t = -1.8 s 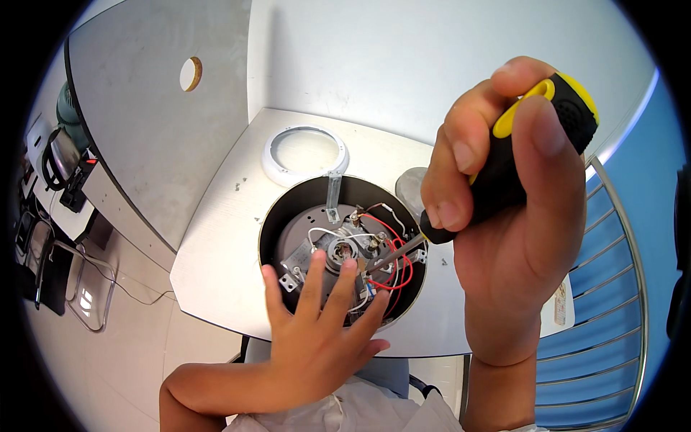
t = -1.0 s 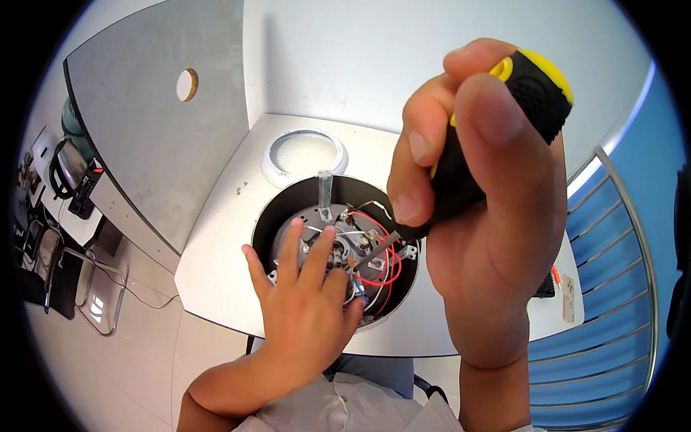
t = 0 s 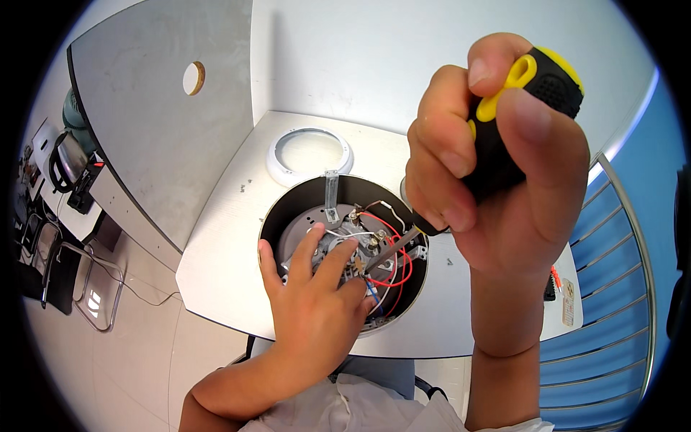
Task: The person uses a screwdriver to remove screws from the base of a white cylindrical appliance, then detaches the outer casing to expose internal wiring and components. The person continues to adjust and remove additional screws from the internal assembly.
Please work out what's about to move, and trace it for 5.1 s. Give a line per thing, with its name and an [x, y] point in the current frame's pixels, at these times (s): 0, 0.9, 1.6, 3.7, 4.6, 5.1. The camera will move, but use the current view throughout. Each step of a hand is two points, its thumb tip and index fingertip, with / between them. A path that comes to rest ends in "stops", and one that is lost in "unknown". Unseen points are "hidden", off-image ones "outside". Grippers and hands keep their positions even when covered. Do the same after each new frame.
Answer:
black and yellow screwdriver: [491, 167] [477, 150] [457, 165] [495, 212] [490, 205] [495, 214]
right hand: [551, 87]/[483, 68] [618, 130]/outside [585, 131]/[448, 53] [575, 214]/[534, 126] [566, 199]/[531, 118] [575, 209]/[539, 121]

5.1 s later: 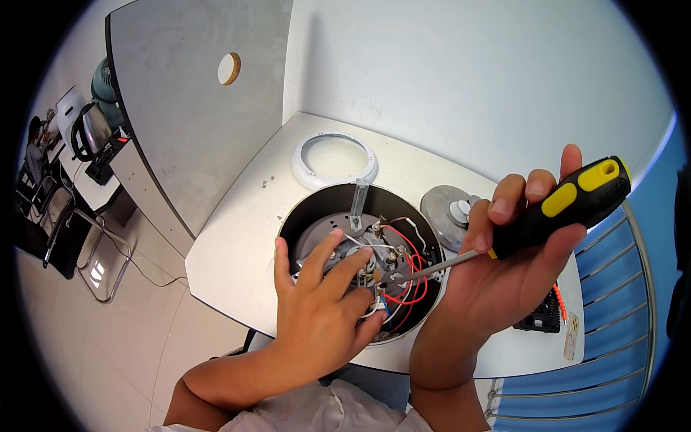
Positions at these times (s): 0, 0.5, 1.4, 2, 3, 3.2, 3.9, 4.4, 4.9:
black and yellow screwdriver: [516, 237] [533, 246] [524, 249] [526, 259] [489, 203] [506, 211] [495, 220] [489, 217] [502, 210]
left hand: [374, 318]/[360, 309] [346, 288]/[341, 271] [308, 190]/[353, 185] [296, 183]/[351, 185] [304, 176]/[358, 183] stops
right hand: [593, 237]/[566, 149] [602, 248]/[588, 182] [604, 245]/[587, 159] [608, 263]/[594, 166] [571, 158]/[529, 100] [593, 174]/[543, 114] [597, 200]/[548, 102] [584, 182]/[544, 94] [591, 166]/[546, 97]

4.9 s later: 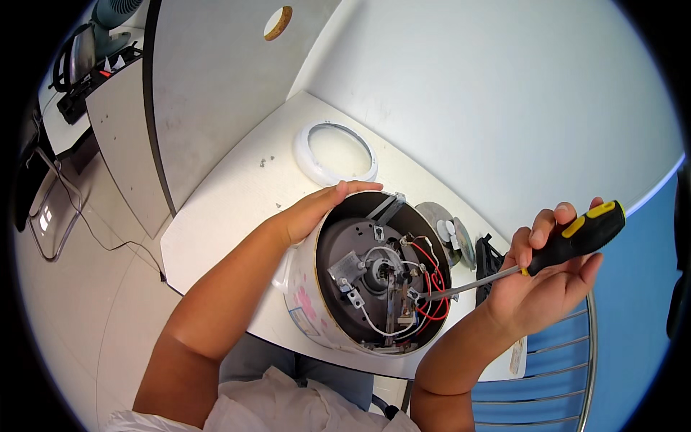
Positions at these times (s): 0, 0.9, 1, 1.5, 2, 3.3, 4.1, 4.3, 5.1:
black and yellow screwdriver: [538, 260] [537, 269] [536, 266] [536, 266] [535, 258] [538, 263] [539, 270] [537, 262] [546, 272]
right hand: [605, 253]/[589, 195] [604, 260]/[598, 211] [601, 262]/[596, 212] [604, 258]/[599, 199] [601, 251]/[593, 202] [611, 263]/[603, 202] [597, 268]/[584, 213] [605, 265]/[584, 204] [604, 264]/[596, 214]

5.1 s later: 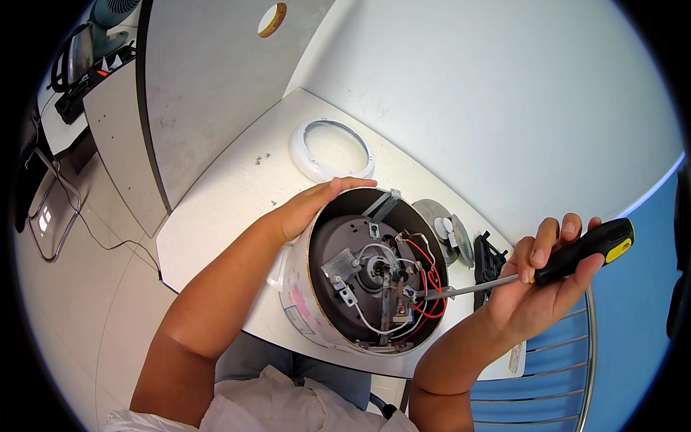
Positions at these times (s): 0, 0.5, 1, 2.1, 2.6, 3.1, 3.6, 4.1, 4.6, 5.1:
black and yellow screwdriver: [545, 271] [546, 273] [528, 244] [511, 226] [511, 226] [510, 228] [520, 241] [543, 292] [509, 304] [474, 287]
left hand: [339, 178]/[373, 186] [338, 178]/[372, 186] [340, 177]/[374, 186] [341, 216]/[348, 184] [366, 364]/[409, 327] [368, 364]/[406, 323] [372, 363]/[404, 321] [373, 364]/[401, 318] [397, 381]/[428, 343] [397, 373]/[414, 346]
right hand: [604, 263]/[597, 211] [602, 263]/[597, 218] [572, 220]/[559, 197] [551, 189]/[536, 176] [552, 188]/[535, 188] [552, 190]/[533, 191] [566, 215]/[552, 191] [580, 286]/[579, 266] [540, 294]/[529, 293] [498, 272]/[491, 276]

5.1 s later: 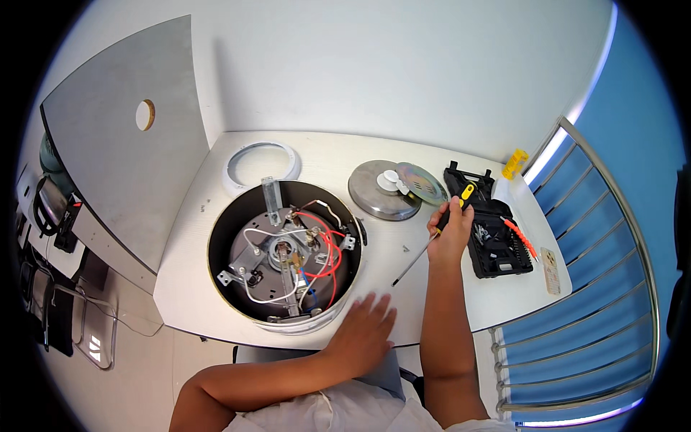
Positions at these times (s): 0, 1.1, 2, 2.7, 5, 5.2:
black and yellow screwdriver: [441, 226] [457, 227] [468, 229] [463, 145] [386, 166] [389, 163]
left hand: [390, 344]/[395, 311] [407, 315]/[391, 277] [401, 377]/[410, 334] [179, 172]/[205, 148] [231, 198]/[274, 185] [233, 199]/[275, 185]
right hand: [458, 197]/[456, 205] [477, 202]/[475, 207] [494, 211]/[486, 214] [551, 103]/[503, 47] [451, 128]/[413, 76] [453, 127]/[415, 76]

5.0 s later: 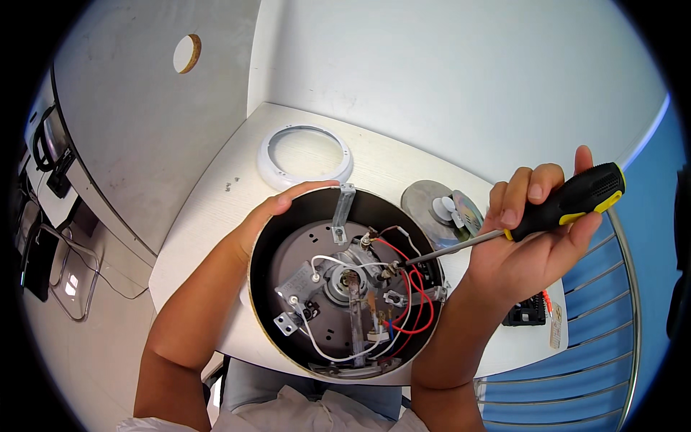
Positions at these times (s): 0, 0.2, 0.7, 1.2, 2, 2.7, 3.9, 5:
black and yellow screwdriver: [524, 227] [524, 224] [517, 218] [513, 211] [513, 211] [506, 203] [507, 179] [483, 185]
right hand: [603, 221]/[580, 146] [601, 218]/[579, 146] [588, 203]/[568, 143] [585, 193]/[556, 144] [587, 190]/[556, 138] [561, 165]/[544, 127] [584, 144]/[546, 77] [564, 140]/[509, 99]

